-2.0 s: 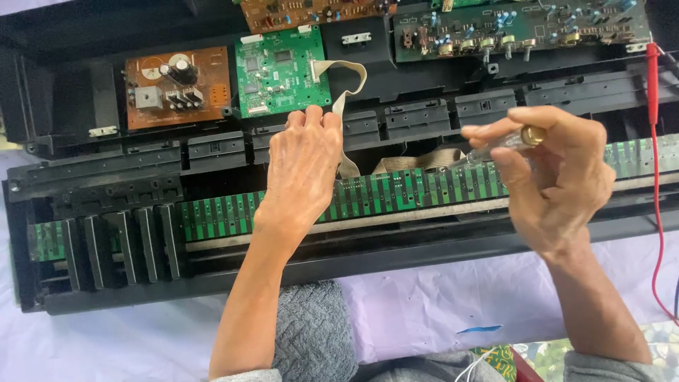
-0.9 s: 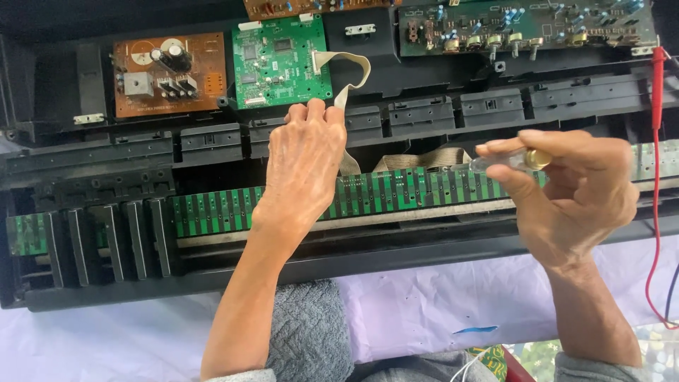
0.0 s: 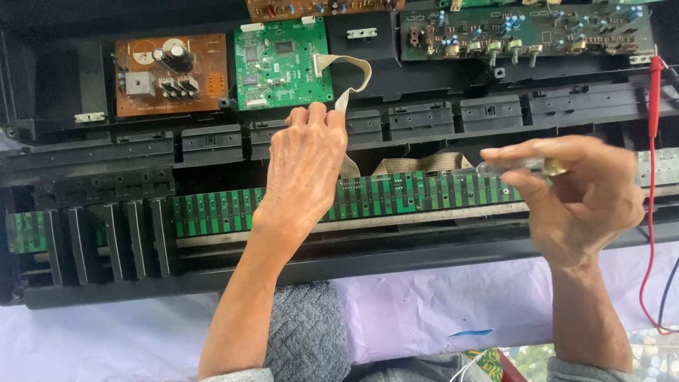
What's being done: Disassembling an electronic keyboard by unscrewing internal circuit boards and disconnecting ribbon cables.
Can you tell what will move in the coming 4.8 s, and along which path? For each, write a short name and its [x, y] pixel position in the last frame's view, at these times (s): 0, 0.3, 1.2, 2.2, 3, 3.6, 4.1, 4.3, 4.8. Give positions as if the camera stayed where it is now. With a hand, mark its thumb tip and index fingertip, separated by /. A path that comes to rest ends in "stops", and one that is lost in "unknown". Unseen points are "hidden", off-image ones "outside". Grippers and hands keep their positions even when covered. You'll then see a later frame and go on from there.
right hand: [502, 173]/[552, 149] [498, 166]/[548, 128] [499, 166]/[565, 147] [489, 176]/[552, 150] [487, 181]/[553, 147] [495, 173]/[548, 132] [499, 170]/[551, 140] [497, 172]/[565, 149] [496, 175]/[551, 155]

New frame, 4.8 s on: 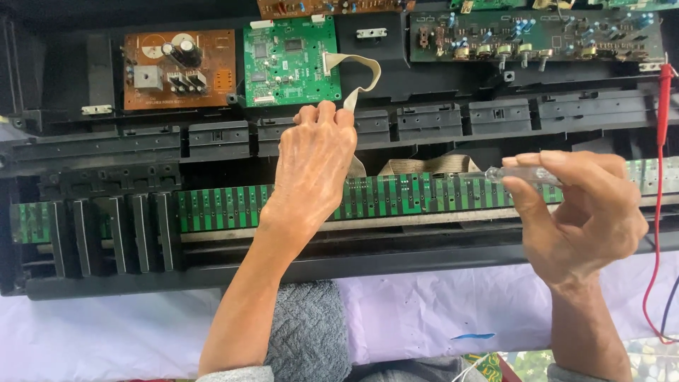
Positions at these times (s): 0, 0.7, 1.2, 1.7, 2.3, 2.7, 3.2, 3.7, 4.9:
left hand: [318, 155]/[329, 126] [319, 155]/[329, 128] [319, 153]/[328, 129] [320, 153]/[329, 131] [319, 153]/[328, 129] [318, 153]/[327, 130] [319, 155]/[328, 130] [320, 153]/[329, 131] [330, 140]/[333, 130]
right hand: [504, 178]/[562, 159] [511, 173]/[570, 149] [511, 186]/[573, 162] [516, 178]/[565, 155] [519, 183]/[571, 160] [517, 183]/[567, 163] [515, 183]/[571, 163] [511, 186]/[562, 169] [512, 176]/[579, 156]

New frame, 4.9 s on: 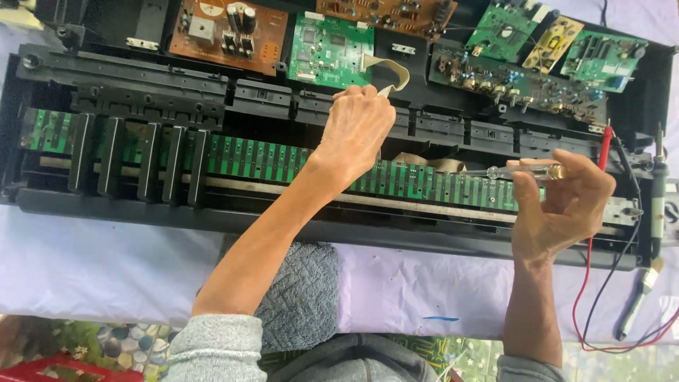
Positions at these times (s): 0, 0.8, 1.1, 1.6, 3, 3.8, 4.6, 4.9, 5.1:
clear-handled screwdriver with brass cap: [507, 173] [508, 174] [511, 174] [511, 174] [513, 175] [549, 184] [472, 186] stops
right hand: [514, 170]/[567, 157] [513, 171]/[568, 161] [525, 170]/[585, 166] [525, 172]/[574, 168] [536, 177]/[579, 168] [553, 172]/[555, 159] [449, 178]/[458, 175] stops

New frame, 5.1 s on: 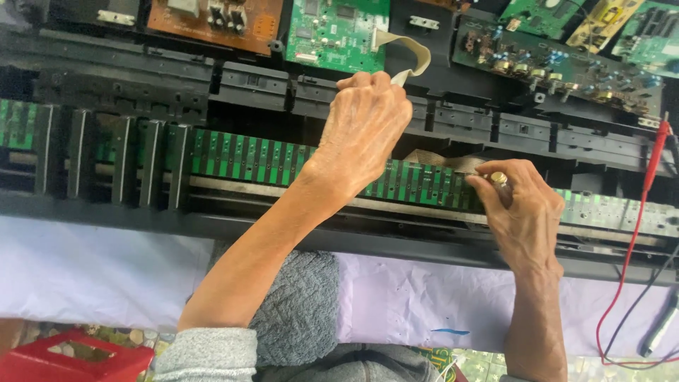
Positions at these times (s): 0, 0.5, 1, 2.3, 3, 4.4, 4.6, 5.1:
clear-handled screwdriver with brass cap: [502, 188] [484, 181] [490, 179] [484, 187] stops
left hand: [366, 125]/[374, 95] [362, 116]/[376, 97] [377, 124]/[362, 103] [375, 127]/[363, 104] [373, 126]/[360, 108] [346, 122]/[369, 91] [348, 123]/[368, 90] [351, 127]/[365, 92]
right hand: [471, 181]/[482, 172] [478, 175]/[476, 165] [488, 180]/[490, 167] [491, 185]/[491, 170] [489, 187]/[489, 170] [481, 178]/[470, 167] [483, 177]/[467, 166] [467, 179]/[469, 168]

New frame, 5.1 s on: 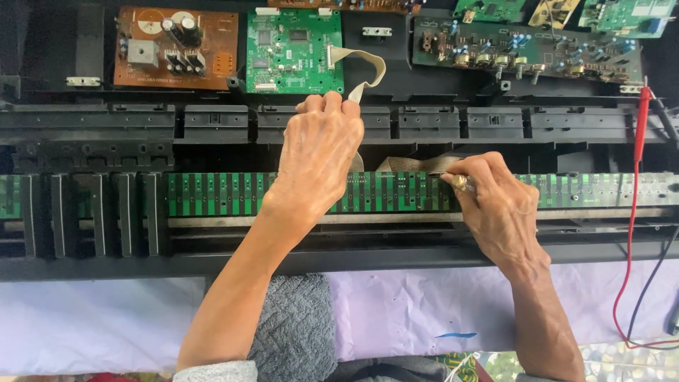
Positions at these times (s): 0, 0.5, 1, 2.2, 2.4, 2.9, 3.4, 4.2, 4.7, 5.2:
clear-handled screwdriver with brass cap: [467, 186] [461, 286] [443, 298] [591, 206] [590, 206] [621, 207] outside outside outside outside
left hand: [328, 148]/[335, 113] [328, 145]/[334, 125] [327, 140]/[333, 121] [327, 140]/[335, 125] [328, 140]/[335, 125] [331, 140]/[337, 123] [338, 137]/[339, 121] [350, 139]/[339, 124] stops
right hand: [450, 182]/[449, 171] [440, 275]/[430, 272] [455, 299]/[436, 286] [604, 178]/[582, 200] [604, 179]/[581, 201] [639, 175]/[618, 184] outside outside outside [667, 192]/outside

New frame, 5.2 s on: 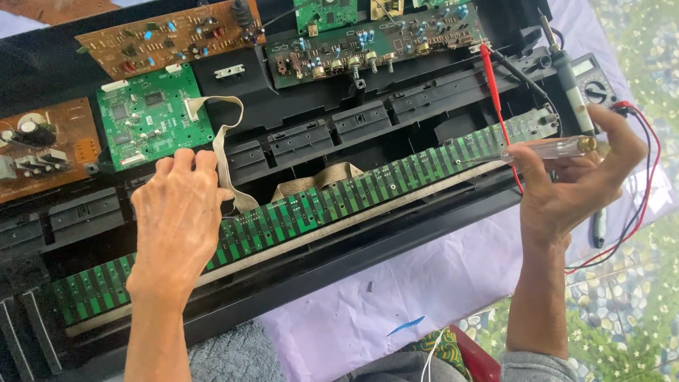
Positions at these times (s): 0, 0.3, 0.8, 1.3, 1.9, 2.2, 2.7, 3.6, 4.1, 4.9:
clear-handled screwdriver with brass cap: [533, 152] [530, 148] [525, 149] [528, 154] [530, 151] [532, 146] [534, 161] [508, 154] stops
right hand: [506, 147]/[598, 119] [502, 133]/[562, 124] [502, 133]/[555, 124] [525, 139]/[578, 135] [540, 131]/[566, 121] [535, 137]/[551, 119] [559, 127]/[558, 88] [567, 119]/[564, 117] [557, 126]/[563, 148] [579, 114]/[578, 121]

